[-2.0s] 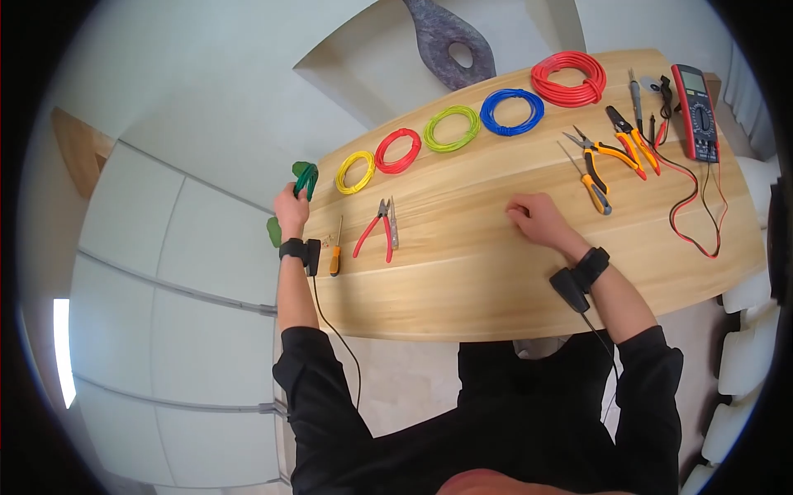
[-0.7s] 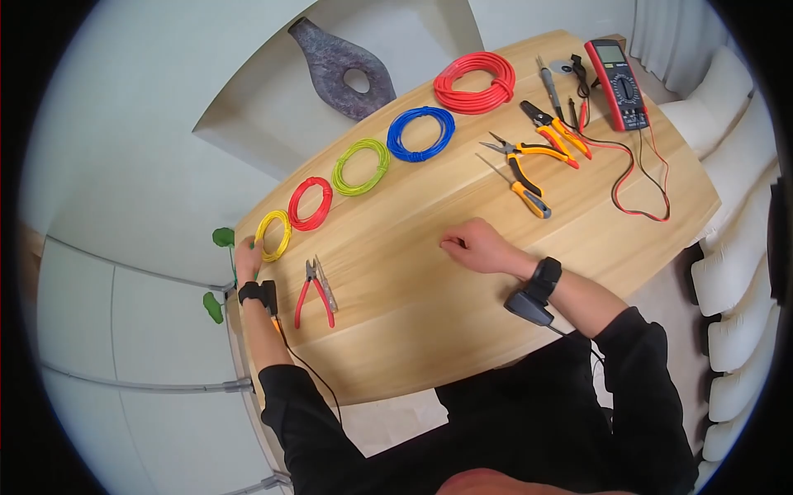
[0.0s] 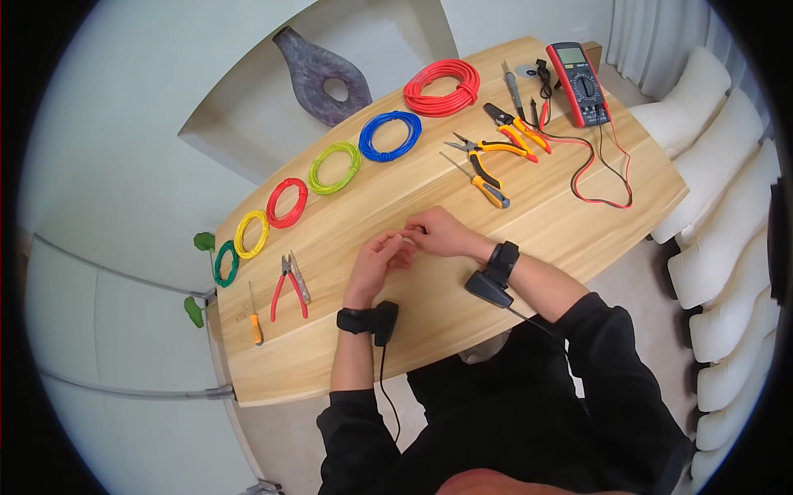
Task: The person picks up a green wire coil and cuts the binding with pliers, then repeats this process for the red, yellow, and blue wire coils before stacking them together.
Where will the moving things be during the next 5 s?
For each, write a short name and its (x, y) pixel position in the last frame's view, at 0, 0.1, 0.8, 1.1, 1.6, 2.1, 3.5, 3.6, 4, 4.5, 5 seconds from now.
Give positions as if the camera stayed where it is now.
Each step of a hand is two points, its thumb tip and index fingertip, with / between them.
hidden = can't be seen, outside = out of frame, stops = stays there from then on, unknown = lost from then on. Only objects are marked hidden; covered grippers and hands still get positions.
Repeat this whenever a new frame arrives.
left hand: (399, 238)/(411, 234) (395, 236)/(406, 235) (403, 237)/(408, 244) (402, 237)/(409, 244) (403, 238)/(409, 243) (401, 237)/(407, 244) (323, 237)/(318, 248) (326, 237)/(321, 247) (337, 234)/(332, 243) (342, 235)/(337, 245) (347, 235)/(345, 244)
right hand: (409, 234)/(409, 234) (410, 235)/(410, 234) (408, 238)/(412, 239) (408, 238)/(412, 239) (410, 239)/(411, 239) (412, 238)/(411, 236) outside/(532, 484) outside/(532, 486) outside/(546, 492) (551, 480)/(575, 484) (451, 193)/(435, 180)

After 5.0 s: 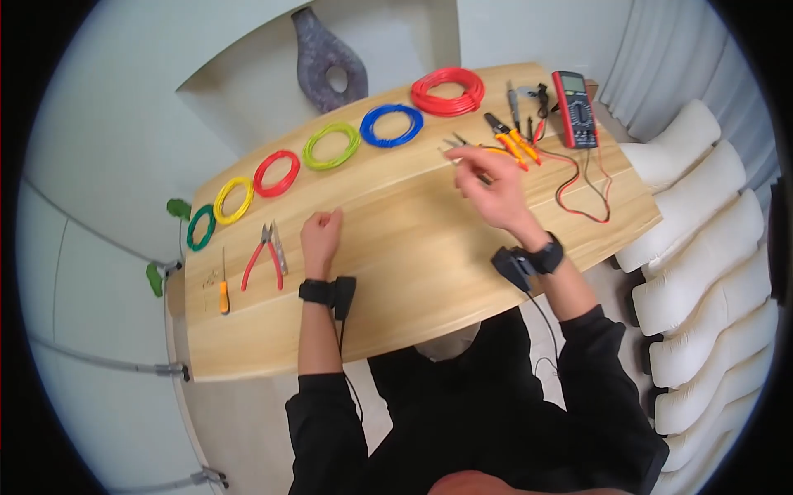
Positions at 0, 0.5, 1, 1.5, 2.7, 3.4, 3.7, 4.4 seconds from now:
large thick red cable coil: (447, 92) (447, 92) (447, 92) (447, 92) (451, 95) (405, 101) (362, 193) (362, 203)
left hand: (338, 210)/(333, 221) (347, 214)/(343, 221) (355, 215)/(353, 220) (356, 217)/(354, 221) (358, 219)/(357, 222) (353, 207)/(359, 212) (353, 208)/(361, 197) (359, 198)/(375, 185)
right hand: (462, 173)/(450, 159) (437, 191)/(430, 193) (432, 196)/(426, 195) (431, 196)/(427, 196) (472, 87)/(478, 90) (427, 88)/(430, 57) (378, 208)/(377, 167) (363, 241)/(363, 188)

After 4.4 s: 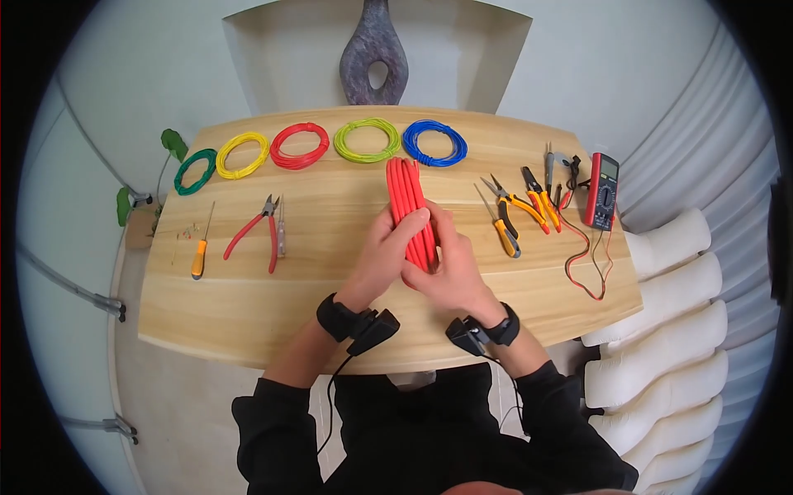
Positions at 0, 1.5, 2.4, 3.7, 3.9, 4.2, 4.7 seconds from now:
large thick red cable coil: (411, 215) (437, 220) (435, 216) (416, 208) (423, 212) (434, 218) (438, 222)
left hand: (421, 211)/(434, 203) (459, 241)/(459, 235) (446, 220)/(455, 218) (409, 207)/(409, 207) (422, 217)/(419, 220) (443, 234)/(437, 237) (444, 240)/(442, 236)
right hand: (404, 256)/(425, 201) (446, 262)/(449, 252) (447, 245)/(449, 247) (442, 245)/(428, 227) (435, 250)/(426, 238) (437, 245)/(431, 243) (441, 247)/(436, 254)

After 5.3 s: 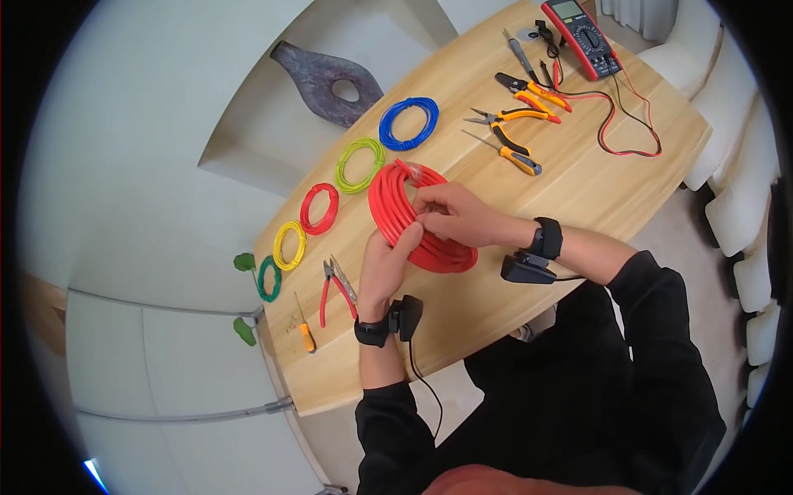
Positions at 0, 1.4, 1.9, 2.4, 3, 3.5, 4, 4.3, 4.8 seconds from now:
large thick red cable coil: (421, 217) (395, 238) (397, 239) (397, 236) (401, 240) (396, 237) (399, 237) stops
left hand: (411, 223)/(421, 219) (382, 233)/(384, 219) (385, 238)/(384, 222) (383, 233)/(377, 219) (385, 238)/(386, 219) (386, 230)/(385, 213) (386, 225)/(399, 219) (387, 228)/(408, 220) (417, 243)/(411, 214)
right hand: (418, 217)/(425, 223) (374, 216)/(397, 229) (382, 228)/(387, 242) (383, 221)/(380, 230) (390, 223)/(389, 231) (377, 207)/(376, 220) (388, 216)/(409, 222) (393, 218)/(411, 224) (395, 216)/(401, 210)

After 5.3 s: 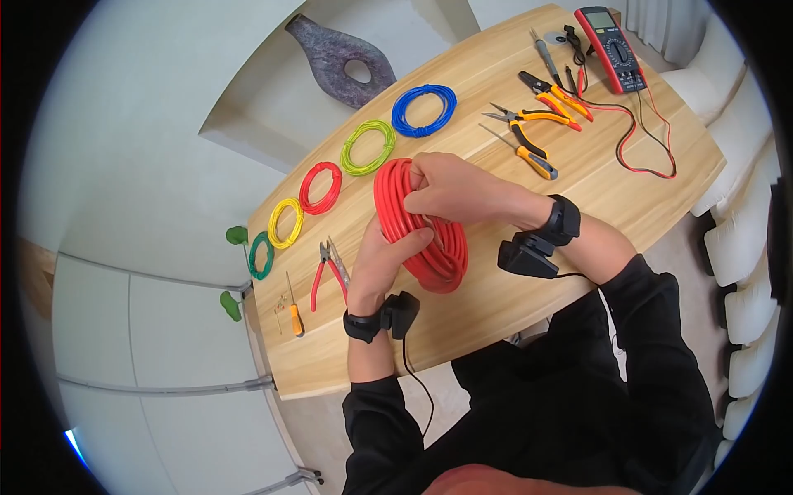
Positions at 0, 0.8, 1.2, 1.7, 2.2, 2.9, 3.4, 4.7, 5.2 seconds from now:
large thick red cable coil: (420, 225) (420, 224) (409, 224) (409, 223) (411, 221) (408, 220) (410, 223) (405, 215) (402, 203)
left hand: (426, 235)/(424, 204) (426, 230)/(423, 207) (402, 219)/(405, 207) (385, 206)/(401, 202) (382, 201)/(404, 207) (372, 197)/(400, 198) (382, 199)/(406, 203) (412, 213)/(404, 197) (409, 213)/(406, 190)
right hand: (412, 203)/(419, 197) (415, 197)/(420, 179) (419, 190)/(396, 184) (421, 189)/(396, 188) (419, 186)/(401, 185) (420, 182)/(390, 179) (423, 180)/(404, 180) (404, 195)/(403, 168) (406, 189)/(403, 159)

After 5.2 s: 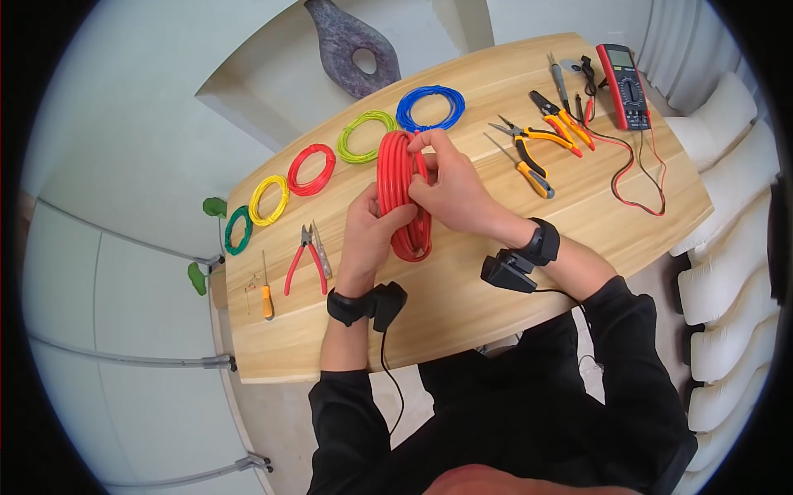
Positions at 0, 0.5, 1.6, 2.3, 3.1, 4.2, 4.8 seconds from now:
large thick red cable coil: (405, 196) (402, 189) (405, 210) (404, 208) (403, 208) (402, 210) (388, 208)
left hand: (412, 207)/(411, 183) (409, 204)/(403, 190) (406, 210)/(411, 189) (398, 200)/(406, 181) (403, 199)/(410, 179) (398, 202)/(398, 178) (381, 190)/(389, 183)

